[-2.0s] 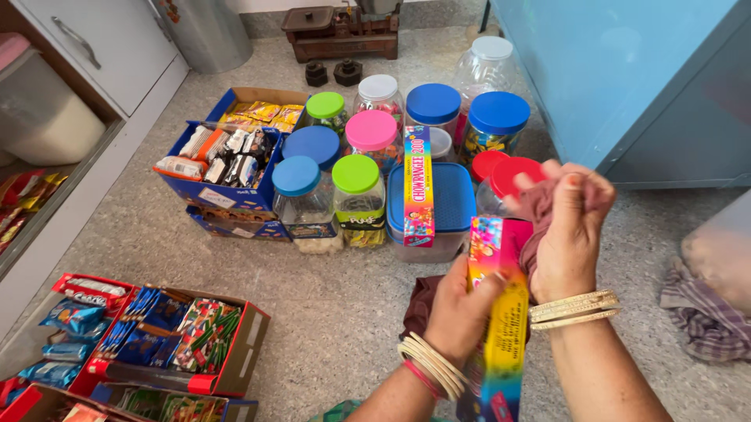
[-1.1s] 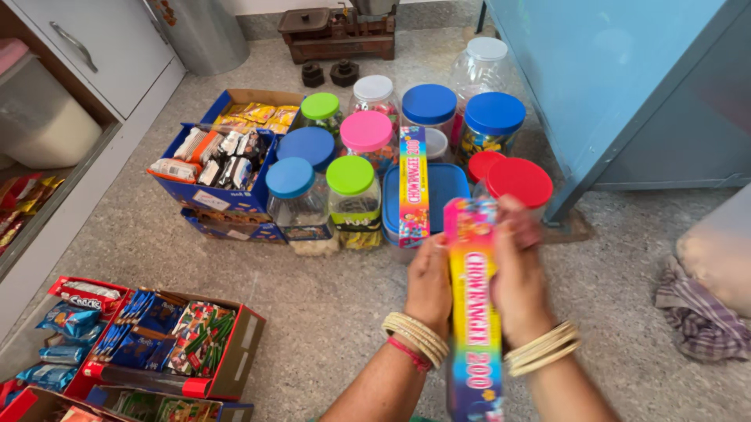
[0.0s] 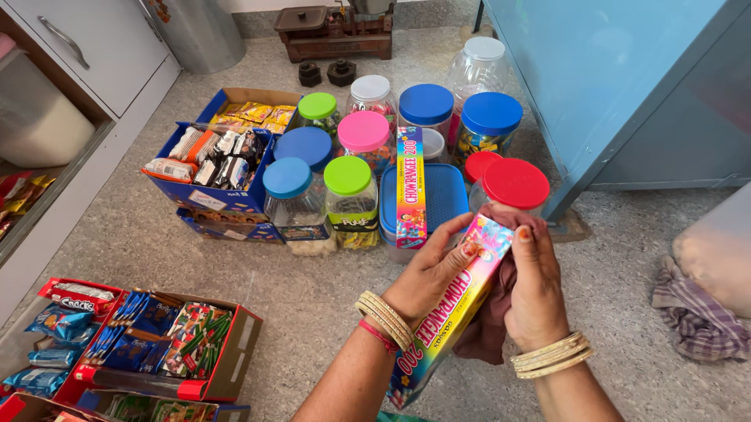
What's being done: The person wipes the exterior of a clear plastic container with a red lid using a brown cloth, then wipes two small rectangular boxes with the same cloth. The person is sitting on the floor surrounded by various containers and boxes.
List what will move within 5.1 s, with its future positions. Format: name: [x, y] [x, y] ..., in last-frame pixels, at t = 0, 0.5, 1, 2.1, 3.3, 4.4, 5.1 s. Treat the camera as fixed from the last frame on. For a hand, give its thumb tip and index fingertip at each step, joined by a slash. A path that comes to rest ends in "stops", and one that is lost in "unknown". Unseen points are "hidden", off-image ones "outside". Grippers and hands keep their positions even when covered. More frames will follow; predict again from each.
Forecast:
rainbow Chowrangee 200 box: [449, 307] [433, 274] [516, 205] [441, 192] [471, 208] [452, 230] [469, 290]
brown cloth: [493, 307] [472, 285] [423, 311] [456, 321] [465, 337] [491, 230] [532, 199]
left hand: [470, 246]/[476, 217] [421, 202]/[423, 186] [493, 262]/[476, 224] [464, 217]/[427, 182] [457, 226]/[464, 208] [457, 227]/[427, 195] [461, 246]/[488, 248]
right hand: [528, 227]/[504, 207] [440, 281]/[453, 249] [523, 230]/[526, 203] [498, 258]/[484, 236] [501, 239]/[508, 199] [465, 249]/[484, 209] [533, 216]/[529, 187]

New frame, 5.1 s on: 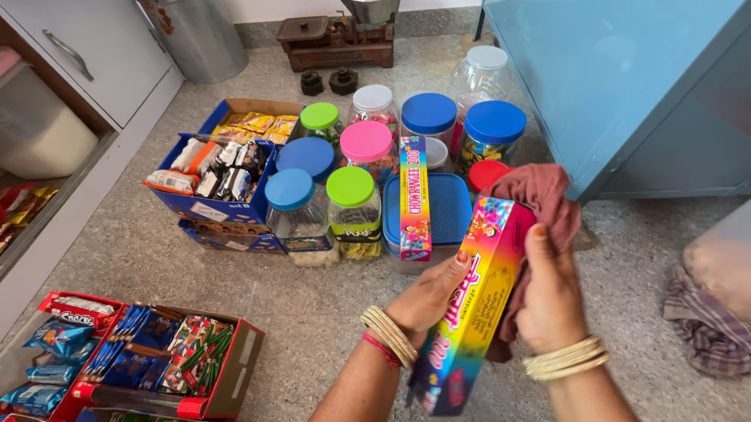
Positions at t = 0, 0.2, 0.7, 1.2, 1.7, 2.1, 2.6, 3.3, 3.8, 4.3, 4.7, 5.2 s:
rainbow Chowrangee 200 box: [474, 302] [484, 318] [449, 282] [394, 223] [387, 228] [404, 189] [450, 200] [499, 209] [498, 211] [488, 206] [400, 257] [369, 242]
brown cloth: [537, 211] [555, 252] [493, 239] [441, 321] [437, 344] [450, 326] [490, 251] [420, 321] [485, 345] [421, 324] [450, 299] [444, 323]
left hand: [465, 258]/[492, 259] [471, 272]/[501, 283] [424, 231]/[450, 229] [372, 206]/[384, 196] [383, 202]/[379, 193] [440, 226]/[401, 194] [466, 240]/[428, 208] [474, 258]/[463, 220] [479, 259]/[463, 219] [489, 268]/[466, 225] [369, 194]/[343, 172] [281, 182]/[273, 180]
right hand: [539, 229]/[533, 198] [588, 214]/[557, 190] [468, 266]/[476, 224] [423, 296]/[437, 248] [464, 266]/[435, 265] [488, 261]/[458, 256] [490, 254]/[490, 235] [495, 241]/[518, 201] [508, 240]/[528, 208] [504, 248]/[517, 215] [435, 298]/[423, 265] [459, 289]/[449, 236]

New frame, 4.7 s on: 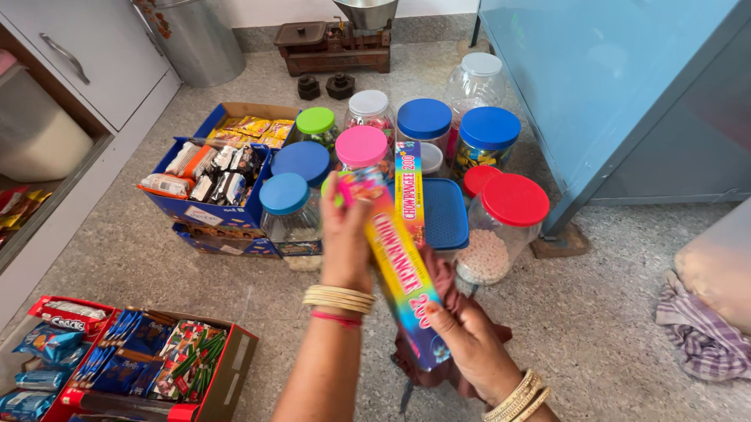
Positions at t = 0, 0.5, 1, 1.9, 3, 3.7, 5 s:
rainbow Chowrangee 200 box: [397, 264] [365, 250] [459, 234] [551, 217] [553, 246] [500, 208] [510, 264]
brown cloth: [446, 307] [439, 331] [480, 318] [485, 322] [519, 309] [469, 338] [547, 228]
left hand: [365, 201]/[340, 179] [278, 189]/[271, 187] [368, 212]/[376, 199] [501, 285]/[472, 255] [459, 260]/[459, 260] [478, 263]/[459, 232] [499, 290]/[503, 240]
right hand: [430, 305]/[419, 273] [453, 298]/[445, 244] [571, 243]/[545, 225] [552, 249]/[521, 227] [658, 246]/[600, 203] [501, 268]/[482, 256] [553, 232]/[534, 212]

